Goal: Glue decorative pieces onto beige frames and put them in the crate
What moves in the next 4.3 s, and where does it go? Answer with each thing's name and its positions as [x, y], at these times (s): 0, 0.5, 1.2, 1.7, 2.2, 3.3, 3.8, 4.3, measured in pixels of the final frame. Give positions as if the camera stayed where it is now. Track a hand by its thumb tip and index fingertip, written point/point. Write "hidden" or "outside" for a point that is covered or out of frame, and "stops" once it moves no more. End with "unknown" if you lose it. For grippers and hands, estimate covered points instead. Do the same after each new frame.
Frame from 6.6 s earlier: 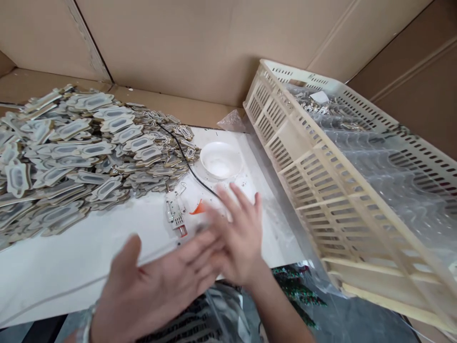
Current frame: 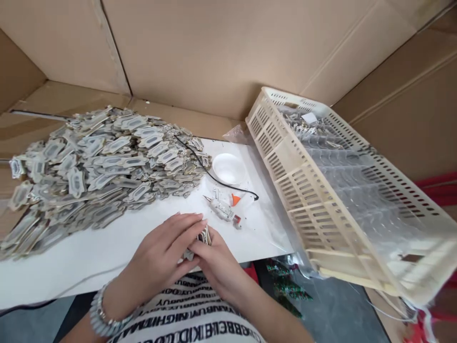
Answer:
bunch of beige frames: [200, 238] [202, 228] [197, 232] [208, 233] [207, 239] hidden hidden hidden
left hand: [197, 246]/[207, 222] [187, 240]/[187, 216] [187, 245]/[188, 228] [193, 242]/[200, 241] [191, 235]/[195, 247] [187, 250]/[195, 241] [191, 264]/[198, 243] [203, 267]/[212, 245]
right hand: [181, 239]/[179, 225] [202, 238]/[201, 215] [197, 232]/[201, 218] [216, 232]/[211, 217] [224, 242]/[212, 238] [227, 235]/[231, 228] [224, 242]/[220, 233] [226, 246]/[219, 238]

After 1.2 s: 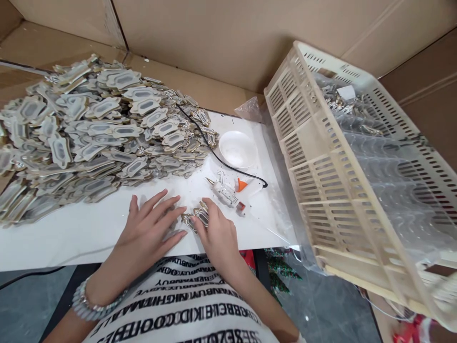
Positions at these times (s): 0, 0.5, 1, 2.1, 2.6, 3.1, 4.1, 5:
bunch of beige frames: [196, 215] [206, 218] [205, 224] hidden hidden hidden hidden hidden
beige ornate frame: hidden hidden hidden [204, 221] [204, 221] [206, 219] [203, 218] [194, 213]
beige ornate frame: hidden hidden hidden [214, 217] [214, 217] [217, 218] [215, 218] [205, 211]
beige ornate frame: hidden hidden hidden [231, 221] [228, 220] [229, 221] [224, 220] [215, 213]
left hand: [183, 229]/[185, 211] [190, 226]/[198, 225] [188, 219]/[192, 231] [183, 233]/[192, 225] [186, 248]/[195, 227] [199, 250]/[211, 230] [183, 240]/[191, 228] [175, 229]/[188, 223]
right hand: [195, 215]/[200, 201] [216, 218]/[212, 202] [223, 228]/[211, 224] [227, 222]/[232, 214] [224, 229]/[220, 219] [225, 232]/[218, 224] [225, 234]/[221, 221] [209, 226]/[201, 217]

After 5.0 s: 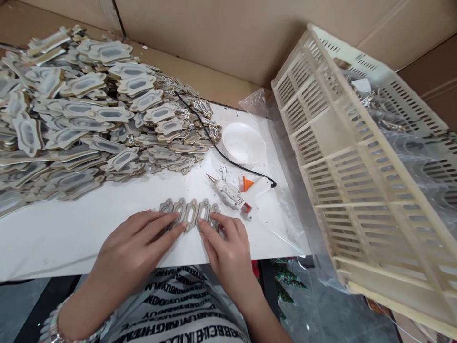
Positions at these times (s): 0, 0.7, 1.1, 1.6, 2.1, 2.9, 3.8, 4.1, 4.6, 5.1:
stack of translucent film pieces: hidden hidden [124, 214] [118, 240] [95, 272] [156, 234] [145, 232] [143, 225] [143, 232] [180, 251]
right hand: [208, 231]/[199, 220] [209, 232]/[199, 224] [208, 234]/[197, 226] [199, 241]/[187, 234] [191, 251]/[179, 243] [177, 233]/[170, 230] [222, 222]/[219, 225] [219, 225]/[215, 226] [220, 227]/[215, 223] [187, 268]/[179, 268]

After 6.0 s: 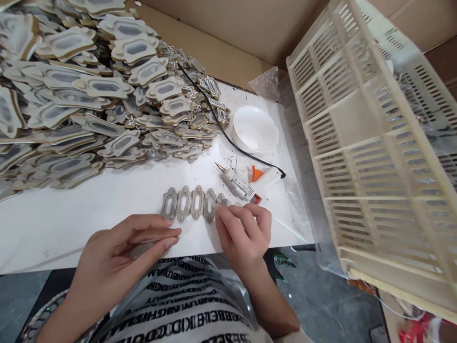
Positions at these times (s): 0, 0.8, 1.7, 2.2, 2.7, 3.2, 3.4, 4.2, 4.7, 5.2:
stack of translucent film pieces: [161, 237] [181, 245] hidden hidden hidden hidden hidden hidden hidden hidden
left hand: [173, 237]/[166, 229] [173, 245]/[174, 237] [115, 223]/[112, 199] [121, 225]/[120, 202] [143, 255]/[158, 233] unknown
right hand: [222, 210]/[215, 208] [183, 259]/[180, 255] [208, 205]/[200, 206] [205, 207]/[199, 205] [170, 263]/[165, 258] [196, 214]/[189, 213] [196, 207]/[189, 209] [191, 206]/[188, 215] [189, 209]/[189, 221] [198, 210]/[197, 200]

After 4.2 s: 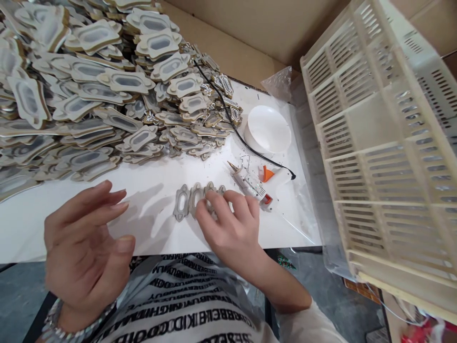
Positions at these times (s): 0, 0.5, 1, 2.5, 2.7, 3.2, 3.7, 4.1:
beige ornate frame: [181, 202] [181, 202] [181, 198] [184, 201] [186, 199] [191, 203] [195, 206] [195, 206]
beige ornate frame: [196, 200] [195, 199] [194, 199] [196, 197] [197, 196] [210, 198] stops
beige ornate frame: [210, 193] [210, 193] [209, 197] [211, 198] [212, 197] [225, 201] stops
beige ornate frame: [222, 192] [222, 192] hidden [222, 197] [223, 195] [236, 207] stops
left hand: [131, 231]/[131, 218] [130, 227]/[121, 196] [182, 219]/[187, 204] [205, 217]/[208, 210] [206, 217]/[210, 206] [214, 169]/[213, 166] [214, 171]/[219, 166] [214, 170]/[214, 168]
right hand: [206, 202]/[202, 211] [204, 205]/[202, 217] [212, 206]/[211, 197] [219, 215]/[215, 203] [223, 215]/[219, 202] [248, 216]/[242, 209] stops

